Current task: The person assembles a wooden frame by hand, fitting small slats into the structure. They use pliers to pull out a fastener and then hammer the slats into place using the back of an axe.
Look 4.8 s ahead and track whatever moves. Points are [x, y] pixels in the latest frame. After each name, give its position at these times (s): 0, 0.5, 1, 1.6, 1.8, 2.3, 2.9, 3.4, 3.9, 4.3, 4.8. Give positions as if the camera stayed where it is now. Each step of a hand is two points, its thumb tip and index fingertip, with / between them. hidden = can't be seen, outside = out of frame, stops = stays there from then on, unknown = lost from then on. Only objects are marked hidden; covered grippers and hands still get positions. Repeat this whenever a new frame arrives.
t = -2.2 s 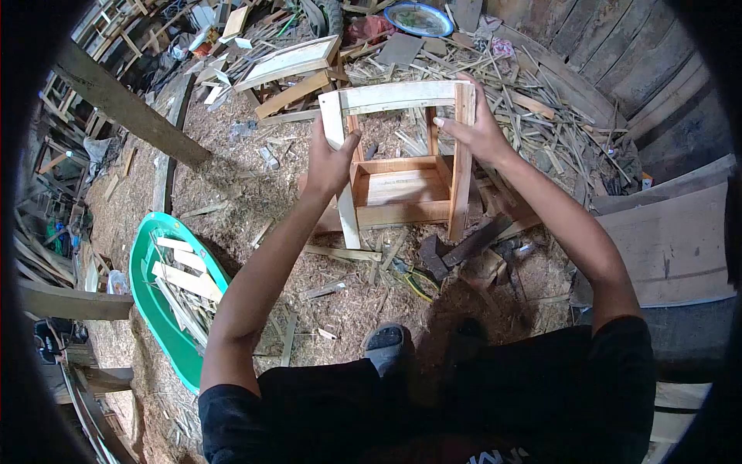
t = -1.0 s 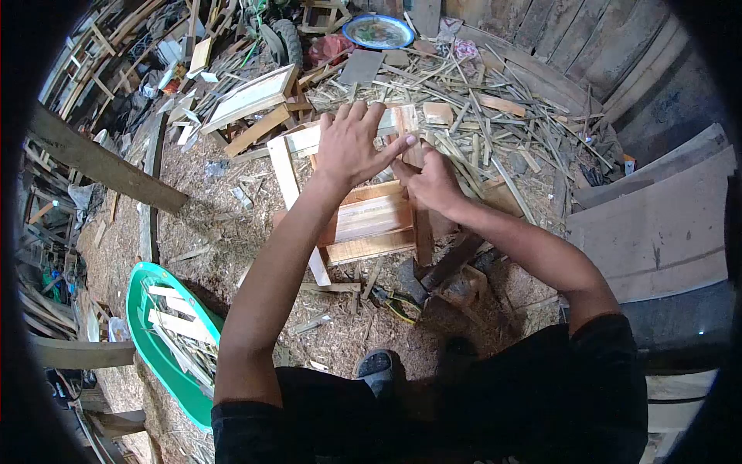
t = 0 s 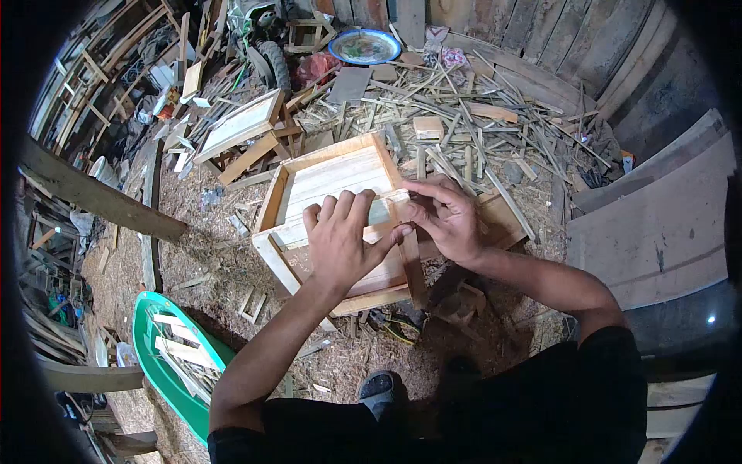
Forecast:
wooden stool frame: [339, 226] [339, 223] [335, 224] [336, 222] [335, 218] [336, 221] [337, 220] [339, 224] [335, 232] [334, 246] [317, 278]
left hand: [406, 231]/[370, 198] [404, 218]/[366, 186] [400, 230]/[368, 193] [388, 161]/[351, 132] [385, 151]/[350, 125] [380, 145]/[351, 126] [372, 136]/[349, 125] [375, 144]/[352, 129] [379, 158]/[355, 146] [381, 165]/[354, 154] [326, 213]/[315, 192]
right hand: [408, 211]/[406, 187] [417, 188]/[409, 174] [394, 215]/[409, 190] [386, 131]/[386, 127] [382, 122]/[384, 120] [375, 120]/[373, 116] [378, 119]/[372, 117] [394, 117]/[376, 121] [389, 137]/[380, 135] [394, 146]/[379, 140] [363, 210]/[339, 189]

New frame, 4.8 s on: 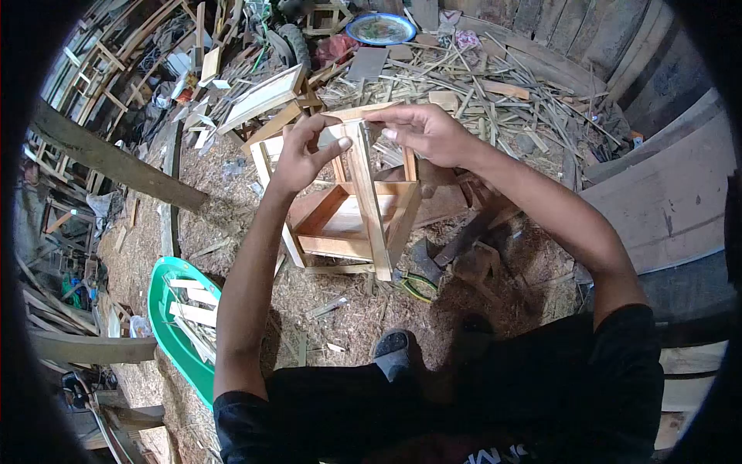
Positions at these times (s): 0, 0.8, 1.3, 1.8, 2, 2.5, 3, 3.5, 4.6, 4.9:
wooden stool frame: [342, 191] [339, 203] [344, 235] [348, 221] [352, 221] [345, 213] [345, 213] [345, 213] [345, 213] [342, 207]
yellow and green pliers: [414, 283] [414, 283] [414, 283] [414, 283] [414, 283] [414, 283] [414, 283] [410, 284] [423, 141] [400, 149]
left hand: [352, 142]/[341, 126] [353, 145]/[337, 135] [364, 156]/[349, 169] [368, 144]/[355, 154] [365, 137]/[362, 144] [411, 165]/[405, 139] [421, 285]/[433, 276] [400, 322]/[404, 301] [360, 112]/[357, 131] [365, 119]/[356, 139]
right hand: [385, 133]/[364, 118] [369, 124]/[360, 116] [381, 145]/[378, 145] [391, 137]/[385, 132] [418, 163]/[416, 164] [468, 224]/[471, 225] [442, 280]/[441, 275] [424, 295]/[431, 293] [421, 152]/[418, 161] [403, 158]/[404, 168]

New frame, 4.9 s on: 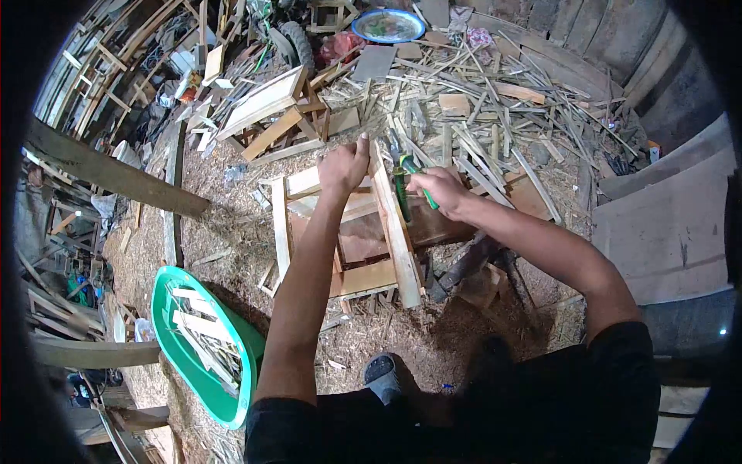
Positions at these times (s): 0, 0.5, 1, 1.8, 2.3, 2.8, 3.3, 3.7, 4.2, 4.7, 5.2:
wooden stool frame: [342, 230] [343, 231] [343, 230] [344, 239] [349, 251] [348, 245] stops
yellow and green pliers: [405, 169] [393, 169] [391, 170] [421, 163] [446, 175] [439, 190] [413, 188] [409, 187] [410, 185] stops
left hand: [366, 135]/[357, 155] [363, 136]/[355, 159] [363, 136]/[356, 158] [396, 174]/[356, 152] [407, 201]/[375, 167] [395, 172]/[376, 157] [390, 168]/[375, 155] [396, 174]/[376, 168] stops
right hand: [408, 181]/[409, 192] [397, 184]/[404, 198] [395, 188]/[409, 196] [411, 171]/[418, 176] [448, 179]/[445, 195] [430, 211]/[427, 210] [415, 210]/[416, 205] [414, 209]/[406, 203] [403, 203]/[400, 206] [408, 206]/[411, 209] [408, 199]/[404, 200]

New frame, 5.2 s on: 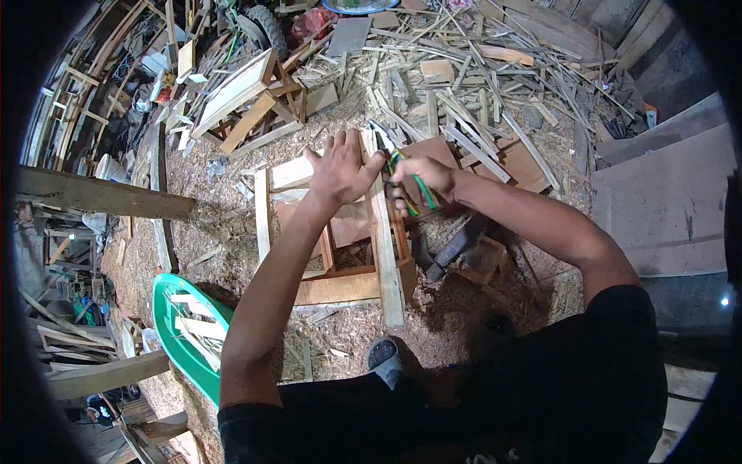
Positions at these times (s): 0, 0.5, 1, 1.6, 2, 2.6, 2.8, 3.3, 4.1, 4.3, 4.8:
wooden stool frame: [330, 232] [329, 231] [330, 229] [330, 224] [330, 225] [330, 223] [329, 223] [326, 229] [332, 247] [329, 238] [327, 233]
yellow and green pliers: [394, 162] [390, 151] [391, 152] [391, 146] [386, 143] [424, 147] [423, 152] [428, 165] [459, 201] [456, 235] [456, 235]
left hand: [381, 155]/[352, 145] [384, 151]/[351, 144] [387, 165]/[351, 132] [383, 169]/[346, 143] [385, 168]/[347, 142] [381, 163]/[348, 143] [383, 161]/[348, 139] [386, 152]/[369, 124] [357, 175]/[354, 144] [357, 167]/[354, 134] [352, 170]/[352, 136]
right hand: [390, 180]/[386, 182] [384, 167]/[392, 150] [389, 190]/[390, 174] [391, 182]/[380, 173] [380, 176]/[374, 155] [417, 161]/[420, 154] [420, 164]/[416, 169] [418, 172]/[412, 165] [464, 205]/[470, 192] [405, 172]/[414, 165] [361, 176]/[378, 132]

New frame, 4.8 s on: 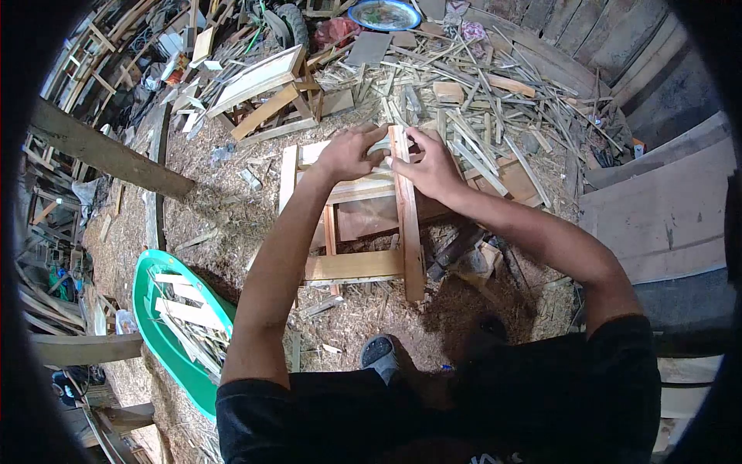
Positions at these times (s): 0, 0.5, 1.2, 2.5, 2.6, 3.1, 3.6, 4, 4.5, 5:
wooden stool frame: [350, 213] [351, 242] [356, 264] [354, 224] [352, 219] [354, 208] [355, 209] [357, 211] [358, 215] [357, 217]
left hand: [383, 157]/[385, 128] [380, 182]/[382, 150] [411, 205]/[405, 177] [400, 147]/[392, 144] [389, 141]/[390, 136] [372, 117]/[362, 135] [373, 145]/[364, 122] [373, 150]/[362, 123] [382, 126]/[368, 144] [340, 99]/[374, 127]
right hand: [392, 162]/[410, 127] [388, 207]/[408, 153] [407, 245]/[418, 173] [396, 168]/[402, 135] [393, 159]/[398, 128] [382, 124]/[380, 117] [383, 122]/[382, 112] [384, 124]/[377, 117] [390, 121]/[389, 129] [390, 121]/[387, 131]

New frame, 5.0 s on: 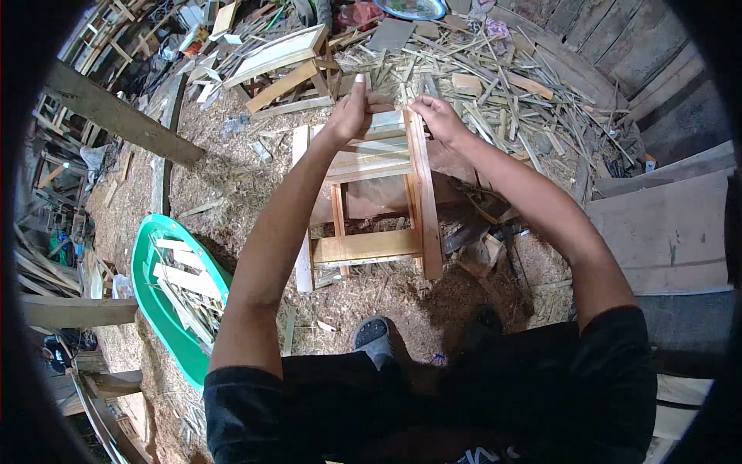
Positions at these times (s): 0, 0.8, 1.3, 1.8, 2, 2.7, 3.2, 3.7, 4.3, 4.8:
axe with dark wooden handle: [466, 233] [466, 233] [466, 233] [466, 233] [466, 233] [466, 233] [466, 233] [473, 232] [481, 230] [488, 189]
left hand: [360, 76]/[391, 107] [481, 134]/[484, 124] [530, 228]/[532, 225] [477, 264]/[473, 253] [474, 265]/[470, 253] [473, 261]/[471, 253] [491, 245]/[488, 239] [504, 235]/[502, 233] [318, 153]/[310, 152] [303, 142]/[299, 149]
right hand: [407, 102]/[404, 112] [471, 130]/[466, 129] [498, 255]/[497, 252] [487, 258]/[483, 249] [486, 256]/[484, 252] [486, 249]/[486, 247] [496, 241]/[495, 239] [470, 249]/[462, 233] [480, 245]/[483, 223] [472, 197]/[481, 199]

